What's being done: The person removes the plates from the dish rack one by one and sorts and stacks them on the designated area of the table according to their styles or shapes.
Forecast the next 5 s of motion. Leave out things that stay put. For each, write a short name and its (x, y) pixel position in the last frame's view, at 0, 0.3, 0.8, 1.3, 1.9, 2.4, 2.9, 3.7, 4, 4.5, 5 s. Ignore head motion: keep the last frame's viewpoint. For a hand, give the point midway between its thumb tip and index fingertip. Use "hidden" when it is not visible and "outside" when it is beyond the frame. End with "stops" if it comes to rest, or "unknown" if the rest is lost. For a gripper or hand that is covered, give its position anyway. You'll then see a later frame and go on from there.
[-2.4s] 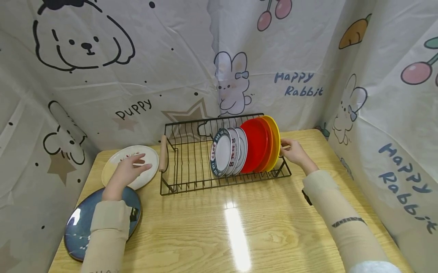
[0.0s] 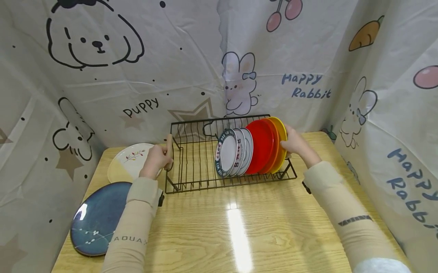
yellow plate: (281, 144) (280, 144) (281, 144) (282, 139) (287, 127) (305, 114) (317, 131) (309, 154) (308, 155) (306, 157) (306, 159)
right hand: (273, 132) (273, 134) (273, 134) (277, 131) (291, 116) (314, 112) (322, 137) (316, 163) (314, 167) (313, 170) (309, 173)

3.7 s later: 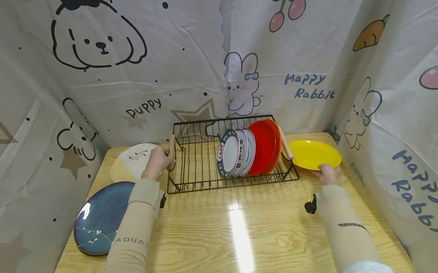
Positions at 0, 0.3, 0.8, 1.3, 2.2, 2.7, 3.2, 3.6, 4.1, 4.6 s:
right hand: (319, 164) (317, 168) (316, 171) (312, 174) (321, 170) (305, 130) (280, 127) (273, 134) (269, 141) (269, 141)

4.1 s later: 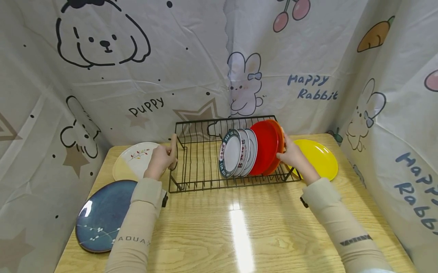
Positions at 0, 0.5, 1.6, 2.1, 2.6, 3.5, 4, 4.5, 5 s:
orange plate: (280, 146) (280, 146) (281, 146) (282, 142) (287, 130) (325, 122) (321, 143) (316, 154) (316, 158)
right hand: (271, 141) (271, 142) (276, 142) (280, 137) (292, 126) (328, 131) (324, 152) (322, 163) (320, 167)

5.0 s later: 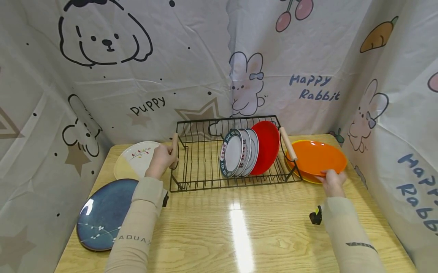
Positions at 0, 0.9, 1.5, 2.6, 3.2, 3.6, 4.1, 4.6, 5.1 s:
right hand: (321, 168) (317, 175) (321, 178) (321, 177) (316, 137) (295, 130) (273, 135) (266, 142) (268, 144)

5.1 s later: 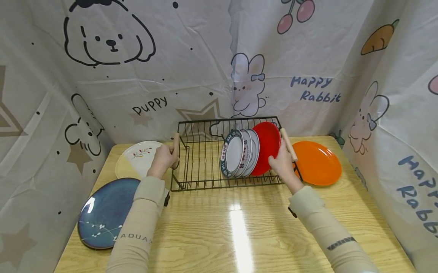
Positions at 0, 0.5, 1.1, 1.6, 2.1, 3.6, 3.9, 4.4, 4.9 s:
red plate: (268, 149) (268, 148) (267, 144) (274, 131) (301, 117) (320, 156) (318, 159) (317, 161) (316, 162)
right hand: (268, 145) (269, 144) (270, 139) (279, 129) (307, 122) (328, 165) (325, 169) (325, 173) (320, 177)

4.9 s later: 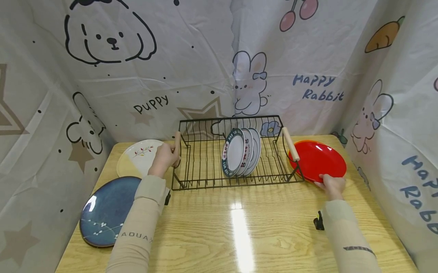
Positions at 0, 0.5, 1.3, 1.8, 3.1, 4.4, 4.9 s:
right hand: (322, 176) (321, 176) (322, 174) (324, 174) (260, 141) (249, 151) (251, 149)

